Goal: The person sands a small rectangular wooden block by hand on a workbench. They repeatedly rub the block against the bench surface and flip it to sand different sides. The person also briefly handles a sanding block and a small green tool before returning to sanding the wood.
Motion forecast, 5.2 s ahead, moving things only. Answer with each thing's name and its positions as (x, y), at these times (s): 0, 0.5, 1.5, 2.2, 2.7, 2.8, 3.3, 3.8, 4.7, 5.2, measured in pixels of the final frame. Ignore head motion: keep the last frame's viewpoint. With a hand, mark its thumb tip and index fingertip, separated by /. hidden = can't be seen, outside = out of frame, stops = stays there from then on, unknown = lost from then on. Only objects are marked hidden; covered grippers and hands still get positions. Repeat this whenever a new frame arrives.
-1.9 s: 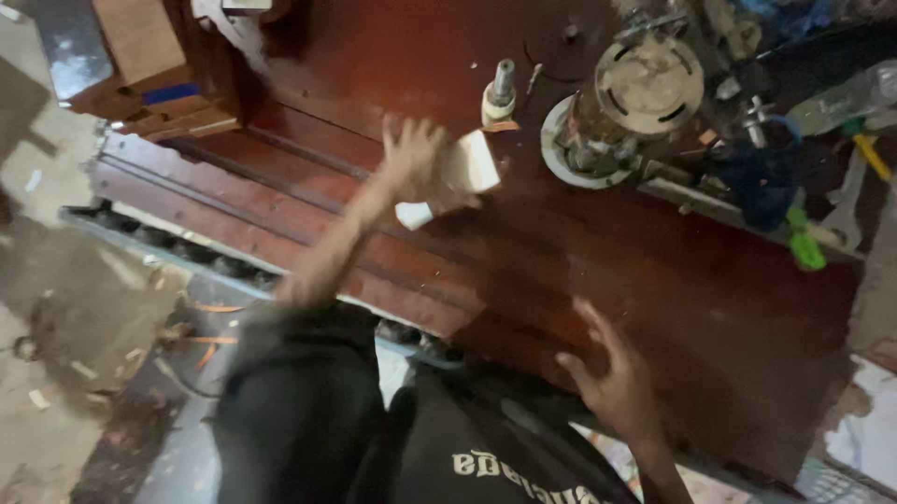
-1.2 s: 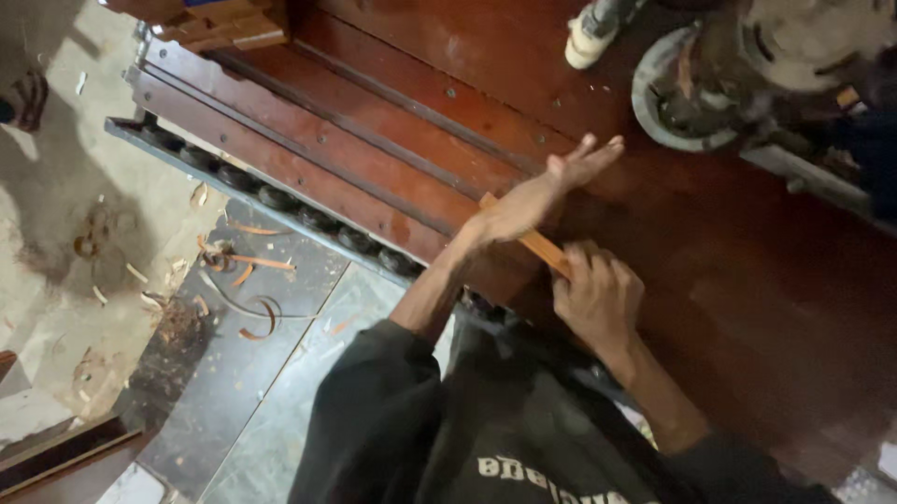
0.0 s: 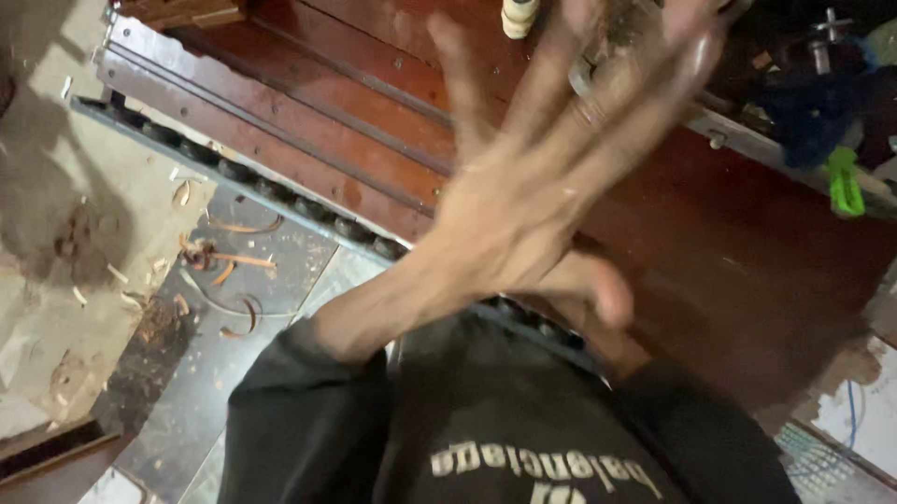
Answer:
white-faced wooden block with orange edges: (514, 223) (498, 216) (461, 215) (513, 217) (507, 219) (499, 200) (481, 215) (498, 231) (571, 396) (558, 252)
left hand: (641, 256)/(664, 81) (529, 153)/(530, 94) (595, 286)/(623, 182) (578, 139)/(556, 99) (659, 298)/(671, 185) (638, 255)/(644, 165) (631, 302)/(655, 221) (553, 206)/(541, 104) (539, 378)/(552, 349) (509, 170)/(511, 184)
right hand: (508, 230)/(515, 208) (500, 236)/(513, 213) (572, 253)/(588, 240) (510, 234)/(528, 216) (498, 240)/(520, 222) (503, 232)/(528, 218) (493, 281)/(523, 235) (507, 241)/(524, 232) (534, 398)/(538, 354) (501, 249)/(514, 221)

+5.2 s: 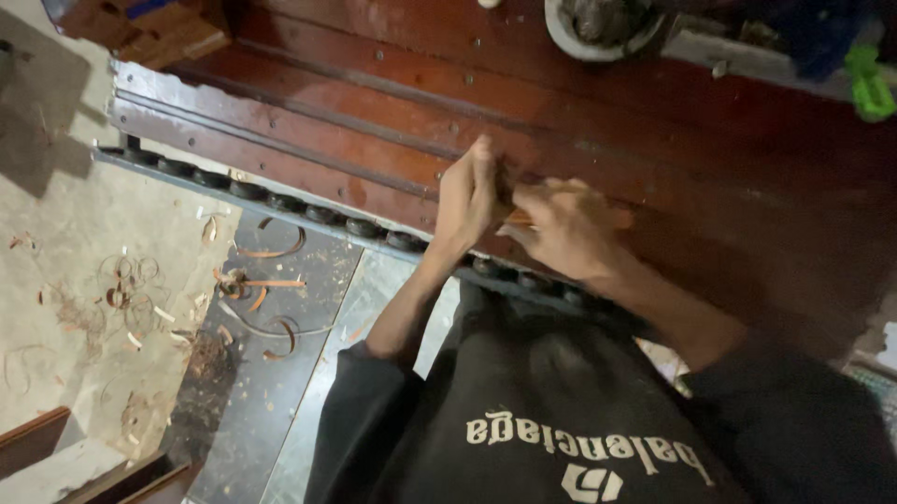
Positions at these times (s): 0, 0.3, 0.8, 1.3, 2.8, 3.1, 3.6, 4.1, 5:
white-faced wooden block with orange edges: (561, 220) (541, 224) (520, 199) (529, 215) (547, 182) (546, 215) (495, 191) (513, 205) (536, 245)
left hand: (489, 145)/(498, 159) (514, 167)/(499, 127) (693, 229)/(654, 149) (592, 168)/(559, 75) (715, 259)/(719, 144) (554, 187)/(548, 113) (663, 220)/(659, 127) (679, 230)/(671, 155) (565, 193)/(542, 111)
right hand: (499, 229)/(506, 197) (544, 236)/(551, 218) (548, 223)/(559, 187) (499, 217)/(508, 193) (528, 213)/(547, 190) (542, 221)/(553, 203) (545, 254)/(550, 217) (536, 243)/(547, 199) (561, 238)/(548, 225)

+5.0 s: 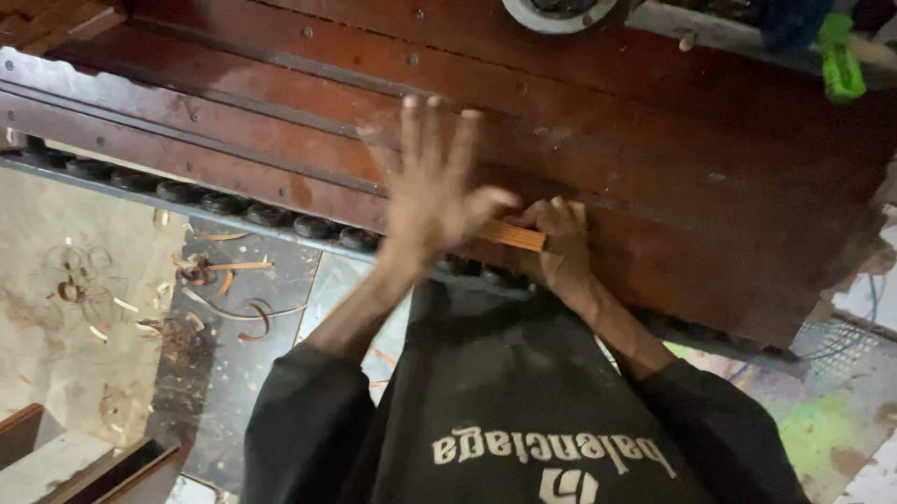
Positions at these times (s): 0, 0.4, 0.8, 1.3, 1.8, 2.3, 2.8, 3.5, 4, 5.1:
white-faced wooden block with orange edges: (507, 235) (538, 239) (529, 243) (515, 250) (529, 272) (475, 214) (567, 337) (273, 112) outside outside
left hand: (536, 187)/(510, 99) (582, 186)/(579, 97) (680, 277)/(717, 76) (460, 240)/(471, 152) (454, 213)/(477, 234) (652, 217)/(647, 149) (526, 340)/(545, 300) (292, 159)/(161, 136) outside outside
right hand: (533, 228)/(519, 214) (522, 232)/(536, 193) (501, 219)/(517, 180) (563, 270)/(544, 224) (552, 301)/(565, 264) (525, 255)/(527, 207) (524, 336)/(528, 288) (409, 181)/(407, 131) (411, 153)/(427, 147) (420, 132)/(431, 127)

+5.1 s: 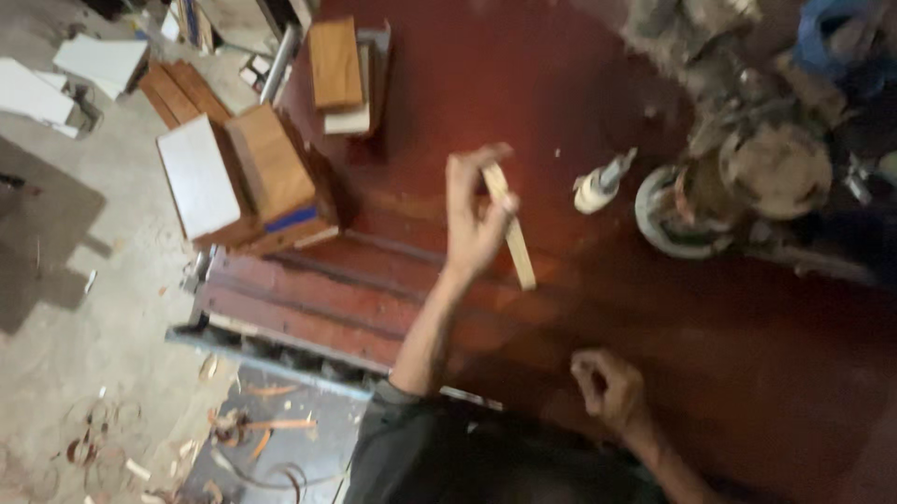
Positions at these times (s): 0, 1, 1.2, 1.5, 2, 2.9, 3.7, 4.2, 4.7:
brown wooden block: (510, 227) (583, 410) (577, 387) (588, 328) (617, 317) (611, 310) (526, 278) (521, 299) (517, 251)
thin orange edge-banding strip: hidden hidden hidden hidden hidden (613, 250) (603, 251) (590, 262) (585, 272)
left hand: (512, 193)/(495, 148) (566, 430)/(569, 418) (539, 388)/(551, 381) (574, 346)/(568, 318) (583, 331)/(579, 302) (566, 263)/(568, 254) (504, 277)/(503, 253) (506, 293)/(503, 262) (507, 258)/(481, 243)
right hand: (579, 365)/(582, 359) (593, 417)/(594, 391) (561, 430)/(610, 375) (588, 379)/(615, 318) (598, 344)/(608, 311) (581, 323)/(602, 294) (528, 314)/(517, 306) (534, 359)/(524, 310) (594, 393)/(581, 367)

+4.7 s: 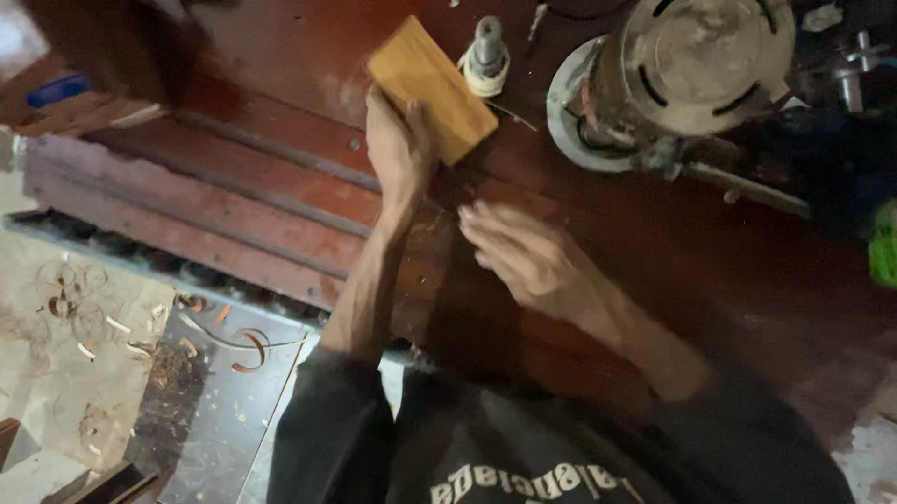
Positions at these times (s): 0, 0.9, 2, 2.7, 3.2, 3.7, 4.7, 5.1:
brown wooden block: (433, 91) (510, 306) (547, 344) (549, 366) (554, 372) (530, 326) (497, 325) (486, 429)
thin orange edge-banding strip: (507, 113) (483, 261) hidden hidden hidden hidden hidden hidden
left hand: (409, 98)/(376, 79) (516, 338)/(424, 296) (443, 299)/(507, 219) (553, 279)/(548, 222) (570, 292)/(558, 228) (728, 456)/(741, 318) (333, 404)/(398, 236) outside/(696, 440)
right hand: (486, 253)/(472, 225) (524, 334)/(545, 300) (523, 332)/(534, 319) (574, 351)/(566, 333) (561, 343)/(583, 322) (524, 341)/(540, 319) (528, 329)/(524, 299) (758, 445)/(671, 301)

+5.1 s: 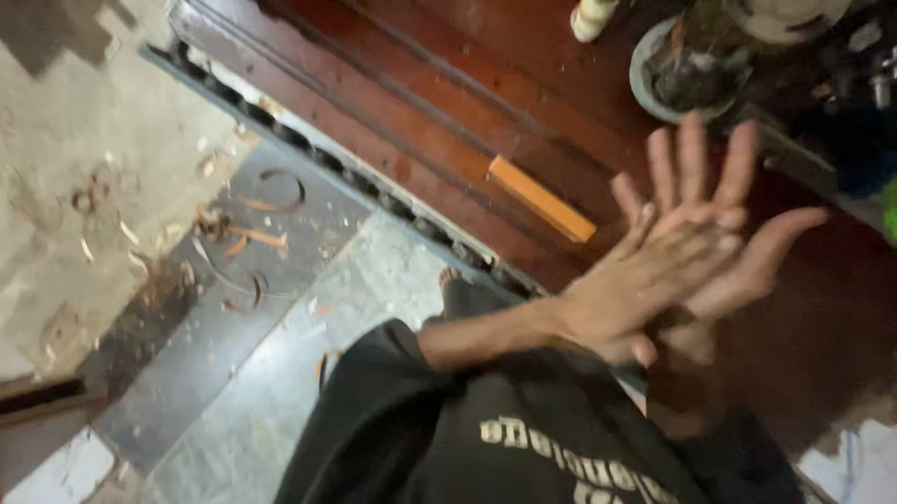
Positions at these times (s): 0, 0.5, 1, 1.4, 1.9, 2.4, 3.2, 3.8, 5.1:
brown wooden block: (541, 200) (509, 180) (567, 228) (521, 184) (619, 189) (577, 238) (541, 187) (627, 252) (596, 407)
left hand: (666, 336)/(748, 216) (675, 227)/(710, 81) (642, 205)/(670, 73) (679, 204)/(706, 107) (785, 304)/(831, 220) (607, 196)/(588, 122) (649, 223)/(657, 167) (618, 169)/(643, 115) (551, 365)/(572, 354)
right hand: (806, 227)/(747, 116) (549, 224)/(586, 202) (548, 238)/(578, 220) (574, 228)/(603, 209) (584, 208)/(610, 196) (567, 244)/(590, 233) (550, 256)/(592, 228) (591, 256)/(644, 218) (563, 419)/(550, 401)

